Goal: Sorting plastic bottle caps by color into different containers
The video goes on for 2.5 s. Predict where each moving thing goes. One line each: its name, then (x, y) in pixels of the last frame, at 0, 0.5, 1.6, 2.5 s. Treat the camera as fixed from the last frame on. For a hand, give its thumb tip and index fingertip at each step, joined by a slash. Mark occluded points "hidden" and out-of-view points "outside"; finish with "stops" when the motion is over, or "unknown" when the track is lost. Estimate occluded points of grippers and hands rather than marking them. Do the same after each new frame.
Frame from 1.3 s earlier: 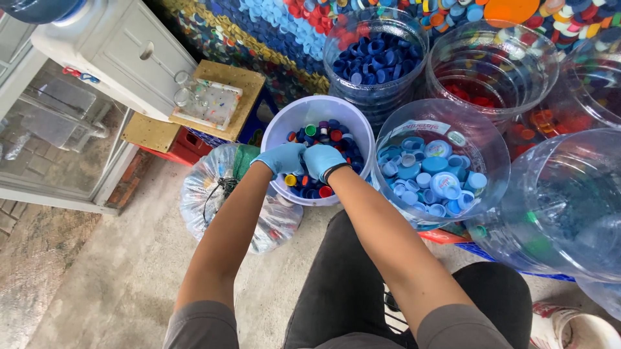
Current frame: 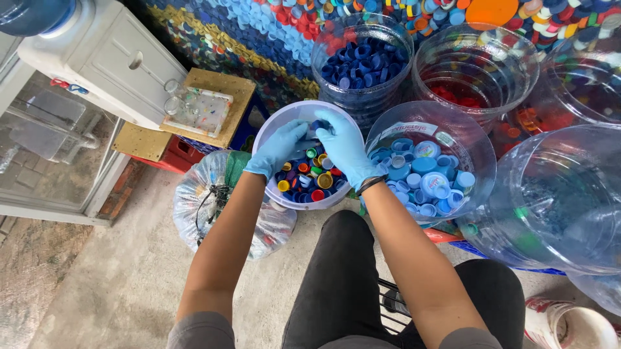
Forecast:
dark blue bottle caps: (318, 126) (335, 101) hidden hidden
left hand: (311, 123)/(315, 124) (345, 83)/(341, 95) (303, 184)/(305, 174) (409, 175)/(405, 169)
right hand: (314, 129)/(314, 111) (350, 133)/(356, 111) (408, 177)/(413, 166) (394, 195)/(412, 157)

